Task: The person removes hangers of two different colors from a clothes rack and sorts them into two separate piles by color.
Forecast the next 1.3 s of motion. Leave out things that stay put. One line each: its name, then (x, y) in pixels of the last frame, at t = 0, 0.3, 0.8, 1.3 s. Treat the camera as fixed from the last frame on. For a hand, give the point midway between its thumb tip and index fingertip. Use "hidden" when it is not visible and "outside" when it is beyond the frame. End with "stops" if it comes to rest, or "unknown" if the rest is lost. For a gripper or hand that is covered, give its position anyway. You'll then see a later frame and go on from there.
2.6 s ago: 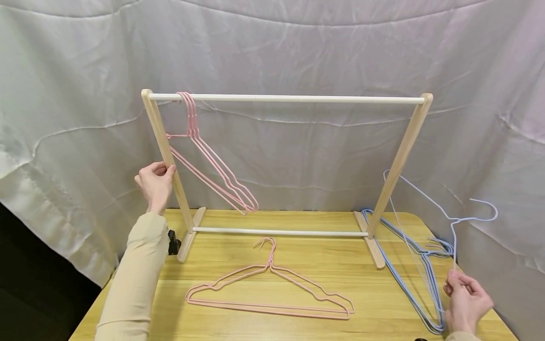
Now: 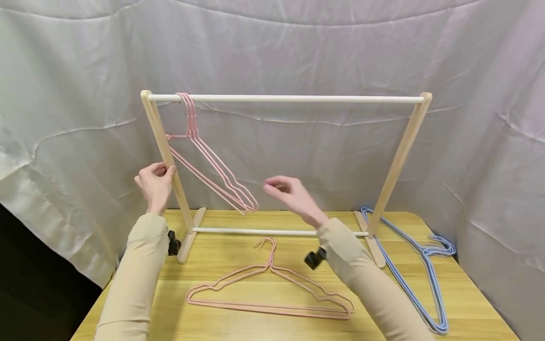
right hand: (268, 187) (232, 174) (230, 171) (238, 165)

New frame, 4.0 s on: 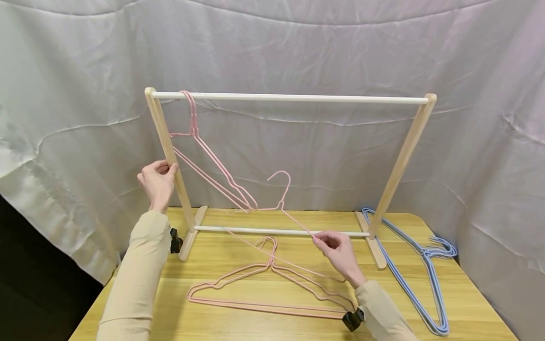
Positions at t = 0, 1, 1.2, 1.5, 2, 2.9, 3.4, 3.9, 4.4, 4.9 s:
pink wire hanger: (278, 224) (271, 264) (271, 267) (270, 272) (271, 276) stops
right hand: (314, 239) (307, 271) (307, 274) (308, 278) (309, 281) (308, 280) (309, 283) (309, 267) (276, 198) (228, 165)

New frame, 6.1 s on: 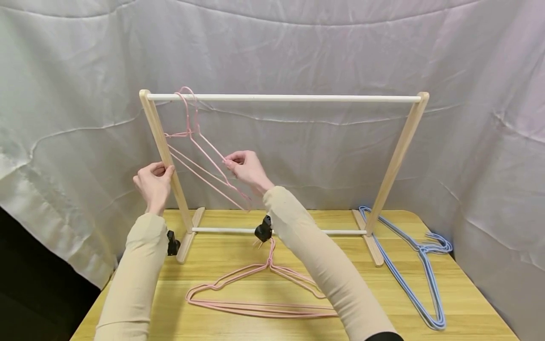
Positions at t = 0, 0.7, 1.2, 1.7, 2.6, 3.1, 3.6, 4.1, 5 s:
pink wire hanger: (204, 145) (220, 141) (236, 153) (255, 179) (275, 232) (274, 254) (271, 269) (270, 274) (268, 278)
right hand: (225, 163) (244, 161) (264, 173) (285, 198) (307, 247) (307, 265) (302, 276) (300, 279) (298, 281)

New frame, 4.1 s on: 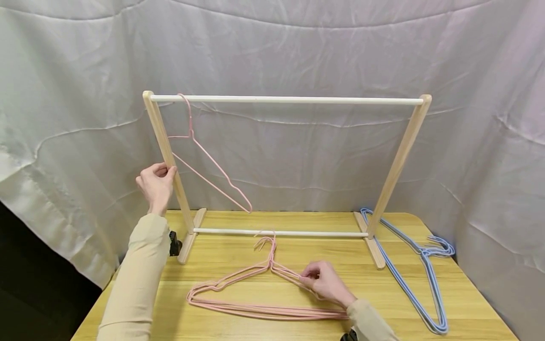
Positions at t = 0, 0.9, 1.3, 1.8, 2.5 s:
right hand: (301, 281) (299, 282) (300, 284) (294, 258) (225, 170)

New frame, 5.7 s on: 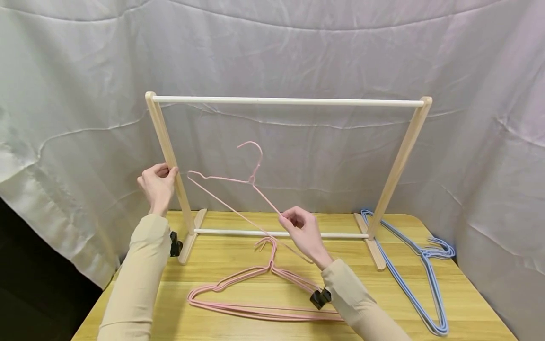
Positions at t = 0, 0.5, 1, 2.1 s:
pink wire hanger: (250, 198) (261, 218) (267, 236) (271, 274)
right hand: (282, 219) (294, 238) (302, 252) (307, 281)

